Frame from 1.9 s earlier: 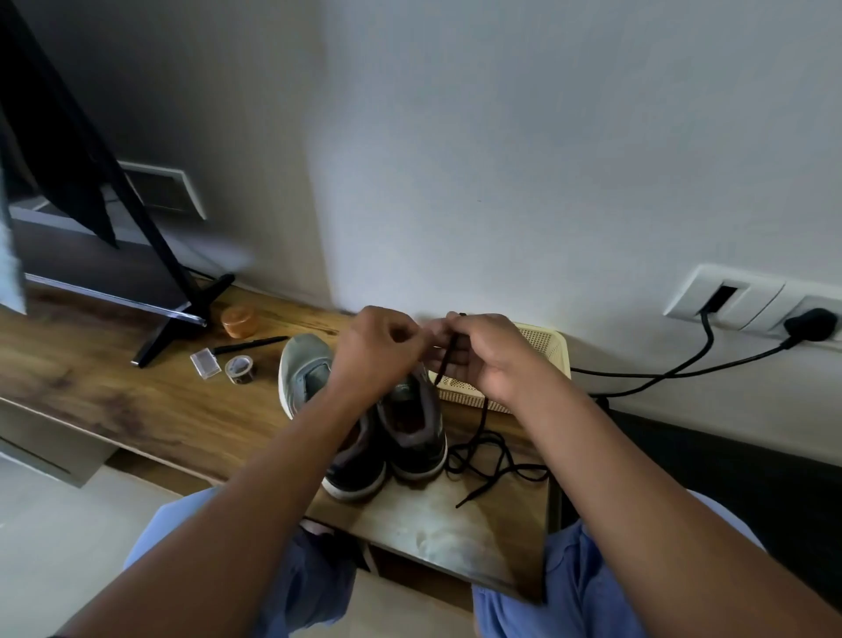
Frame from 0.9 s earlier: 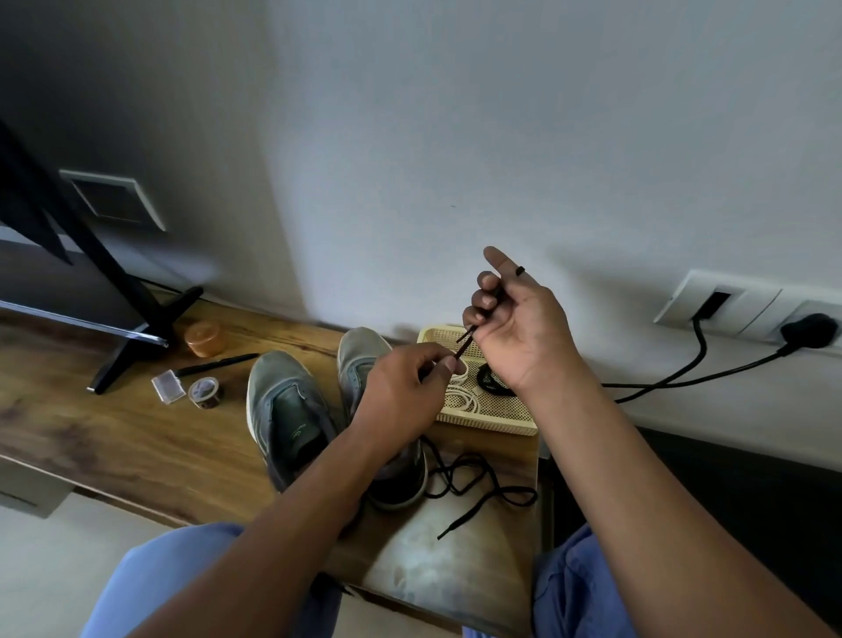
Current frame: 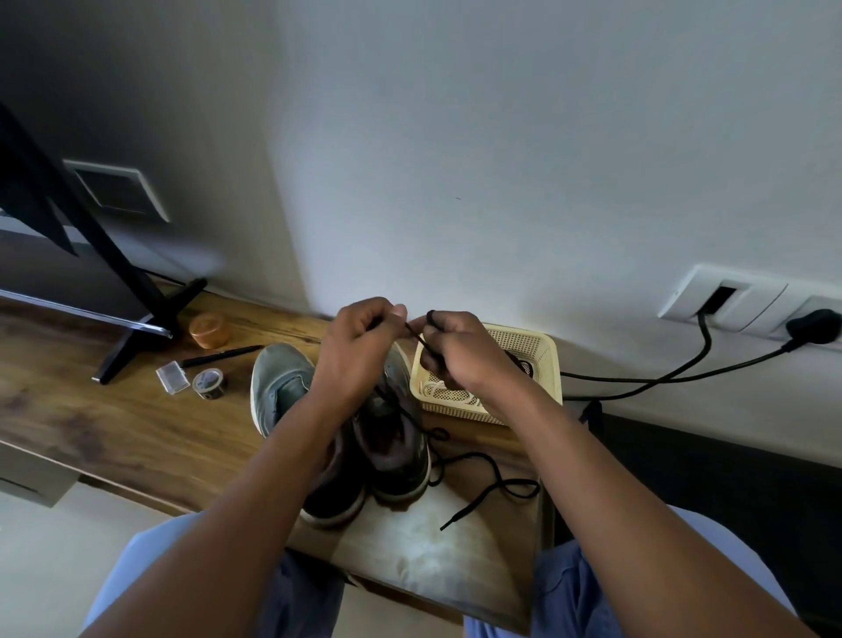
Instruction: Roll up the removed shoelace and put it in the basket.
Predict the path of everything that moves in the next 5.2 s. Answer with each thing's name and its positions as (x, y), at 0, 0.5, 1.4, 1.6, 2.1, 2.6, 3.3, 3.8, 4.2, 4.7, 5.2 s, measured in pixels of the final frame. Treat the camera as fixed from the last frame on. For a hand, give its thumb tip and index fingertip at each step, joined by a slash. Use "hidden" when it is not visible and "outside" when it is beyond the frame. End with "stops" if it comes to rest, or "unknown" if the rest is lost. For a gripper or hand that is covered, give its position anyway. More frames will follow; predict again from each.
black shoelace: (434, 434) (426, 426) (406, 350) (423, 334) (469, 325) (436, 350) (461, 322) (452, 306) (423, 335) (467, 311) (436, 346)
left hand: (402, 310)/(394, 346) (404, 313)/(407, 342) (369, 286)/(356, 330) (382, 298)/(391, 336) (448, 341)/(429, 369) (416, 316)/(404, 347) (430, 336)/(424, 370) (431, 331)/(426, 353) (397, 299)/(394, 334) (457, 353)/(453, 372) (425, 324)/(411, 339)
right hand: (430, 326)/(409, 340) (423, 283)/(410, 307) (392, 306)/(380, 362) (411, 279)/(398, 308) (468, 270)/(444, 291) (428, 293)/(413, 365) (442, 275)/(430, 280) (439, 304)/(427, 327) (409, 304)/(408, 355) (471, 268)/(448, 277) (431, 297)/(420, 351)

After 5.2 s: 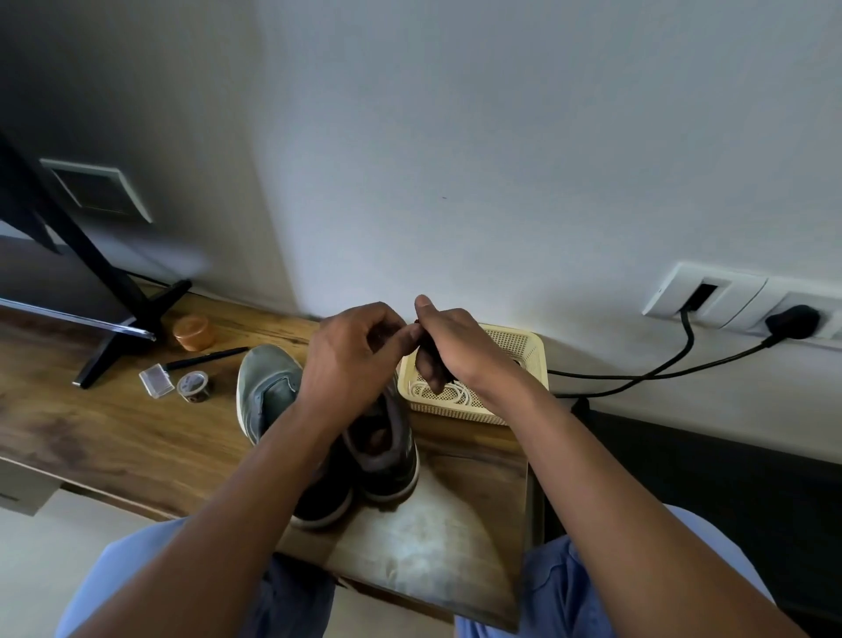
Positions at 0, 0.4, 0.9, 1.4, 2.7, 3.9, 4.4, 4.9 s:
black shoelace: (426, 347) (429, 338) (434, 355) (432, 345) (409, 335) (486, 367) (486, 368) hidden
left hand: (415, 325)/(401, 341) (414, 316)/(424, 332) (420, 312)/(413, 350) (426, 317)/(421, 351) (393, 302)/(386, 328) (493, 389)/(465, 385) (454, 387)/(443, 387) (426, 364)/(426, 352)
right hand: (421, 299)/(410, 353) (429, 276)/(418, 351) (412, 286)/(414, 352) (421, 294)/(429, 350) (428, 339)/(441, 314) (510, 376)/(507, 367) (515, 374)/(505, 367) (458, 371)/(475, 365)

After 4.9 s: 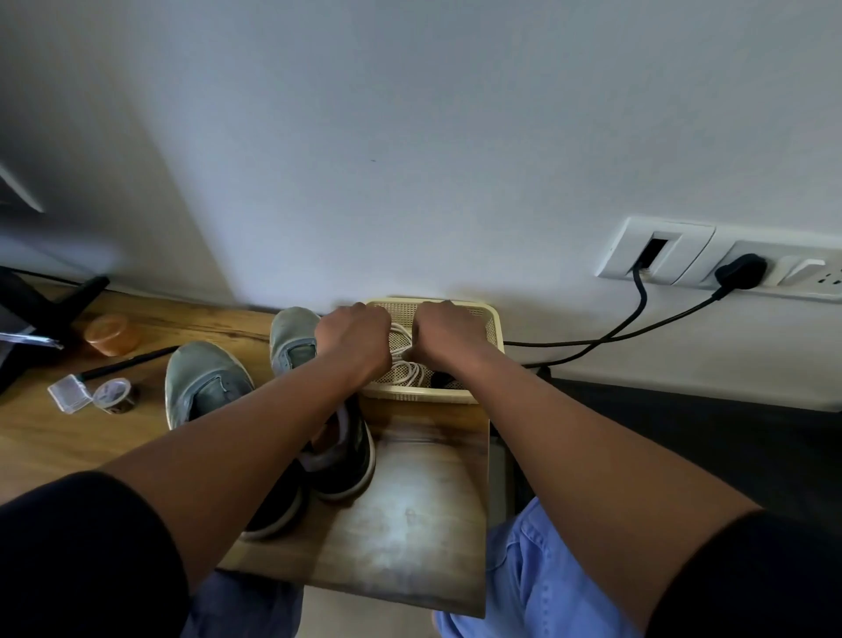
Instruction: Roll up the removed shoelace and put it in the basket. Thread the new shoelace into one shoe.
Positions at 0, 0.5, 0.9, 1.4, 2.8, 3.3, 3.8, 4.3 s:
white shoelace: hidden hidden (357, 329) (227, 347) (244, 405) (240, 442) (207, 421) (283, 407)
grey sneaker, right foot: (329, 428) (329, 428) (329, 428) (329, 428) (329, 428) (308, 408) (289, 471) (290, 474)
grey sneaker, left foot: (213, 395) (213, 395) (213, 395) (213, 395) (213, 395) (234, 440) (189, 408) (156, 388)
left hand: (371, 348)/(371, 335) (367, 350)/(366, 338) (336, 316)/(325, 323) (75, 323)/(88, 326) (217, 370)/(212, 361) (188, 416)/(171, 392) (153, 378)/(144, 355) (263, 415)/(241, 410)
right hand: (407, 352)/(424, 343) (413, 357)/(415, 344) (373, 309)/(385, 315) (333, 319)/(316, 311) (333, 324)/(320, 335) (307, 383)/(309, 385) (297, 453)/(293, 448) (289, 355)/(282, 364)

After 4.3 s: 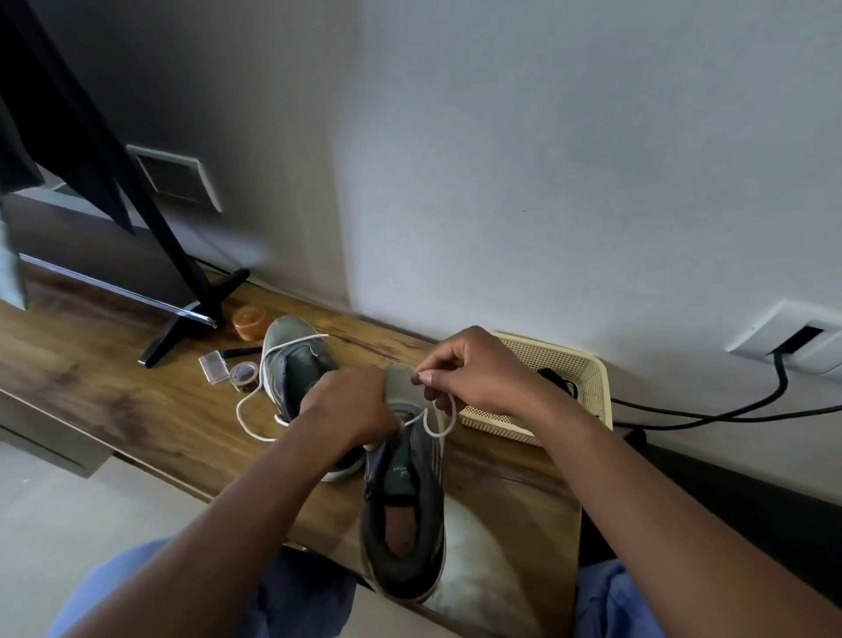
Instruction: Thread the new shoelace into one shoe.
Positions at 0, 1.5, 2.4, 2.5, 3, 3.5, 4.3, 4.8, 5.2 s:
white shoelace: (410, 421) (338, 557) (338, 549) (336, 550) (336, 547) (334, 544) (336, 543) (332, 538) (333, 535)
left hand: (387, 423)/(371, 415) (387, 414)/(382, 404) (383, 417)/(393, 407) (382, 418)/(392, 407) (387, 417)/(399, 404) (386, 417)/(392, 408) (383, 413)/(396, 403) (389, 417)/(407, 413) (383, 416)/(404, 407)
right hand: (427, 376)/(421, 383) (399, 410)/(403, 420) (402, 411)/(397, 410) (402, 413)/(398, 414) (413, 416)/(416, 423) (413, 422)/(409, 420) (407, 413)/(417, 421) (407, 409)/(419, 418) (412, 404)/(418, 419)

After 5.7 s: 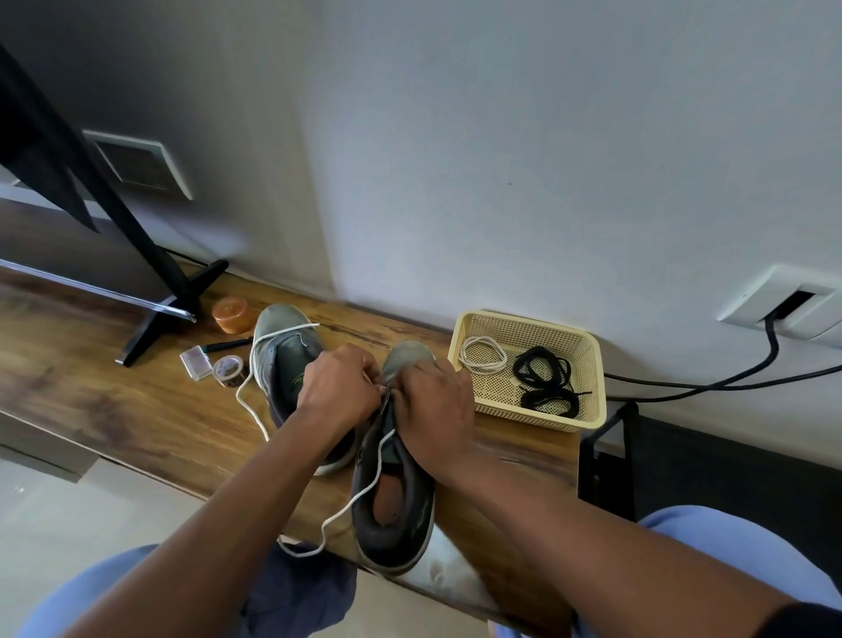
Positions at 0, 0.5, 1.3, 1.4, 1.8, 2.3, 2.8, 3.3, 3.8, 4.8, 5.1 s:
white shoelace: (324, 525) (320, 517) (324, 357) (325, 359) (367, 394) (373, 394) (394, 395) stops
left hand: (380, 385)/(379, 387) (337, 325)/(343, 323) (284, 269)/(281, 270) (271, 271)/(271, 271) (232, 291)/(238, 283) (241, 272)/(246, 266) (412, 290)/(418, 275) (337, 260)/(341, 254) (344, 308)/(346, 330) (379, 293)/(399, 351) (352, 285)/(364, 298)
right hand: (399, 383)/(403, 394) (376, 390)/(381, 382) (296, 478)/(353, 456) (306, 480)/(353, 468) (430, 259)/(452, 287) (544, 200)/(542, 215) (436, 268)/(421, 255) (379, 333)/(363, 325) (406, 314)/(388, 305) (407, 293)/(401, 292) (392, 334)/(385, 328)

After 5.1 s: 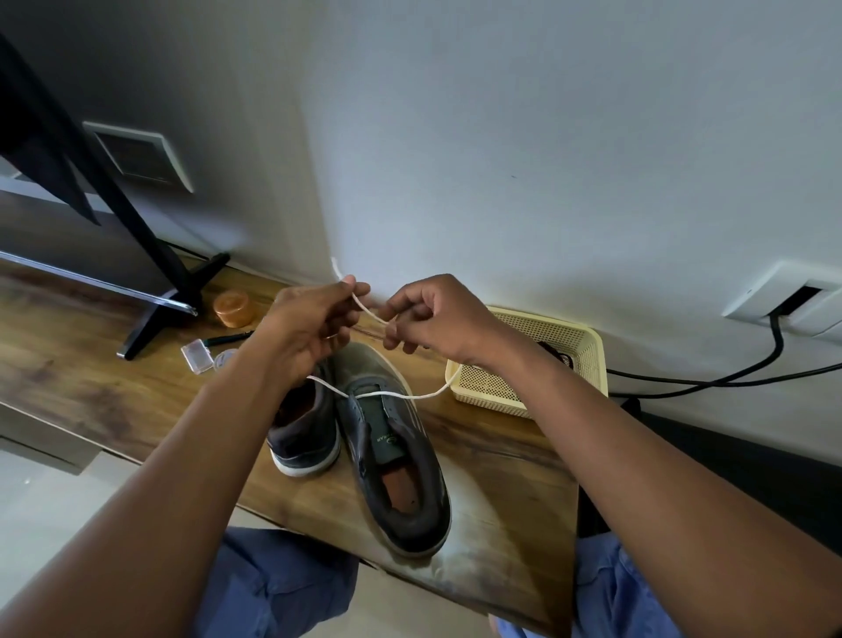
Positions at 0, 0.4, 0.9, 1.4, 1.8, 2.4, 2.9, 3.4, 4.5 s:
white shoelace: (391, 393) (386, 391) (349, 393) (348, 394) (368, 372) (371, 351) (327, 340) (328, 340) (321, 338)
left hand: (355, 279)/(367, 292) (279, 261)/(294, 262) (198, 252)/(224, 249) (304, 270)/(300, 275) (359, 368)/(368, 369) (373, 387)/(369, 389) (376, 385)/(378, 385) (384, 384)/(374, 389) (381, 393)/(380, 391)
right hand: (395, 329)/(388, 322) (412, 315)/(426, 322) (393, 376)/(350, 333) (374, 399)/(403, 386) (382, 412)/(370, 376) (395, 401)/(386, 393) (413, 396)/(391, 392) (406, 396)/(392, 392) (402, 396)/(396, 393)

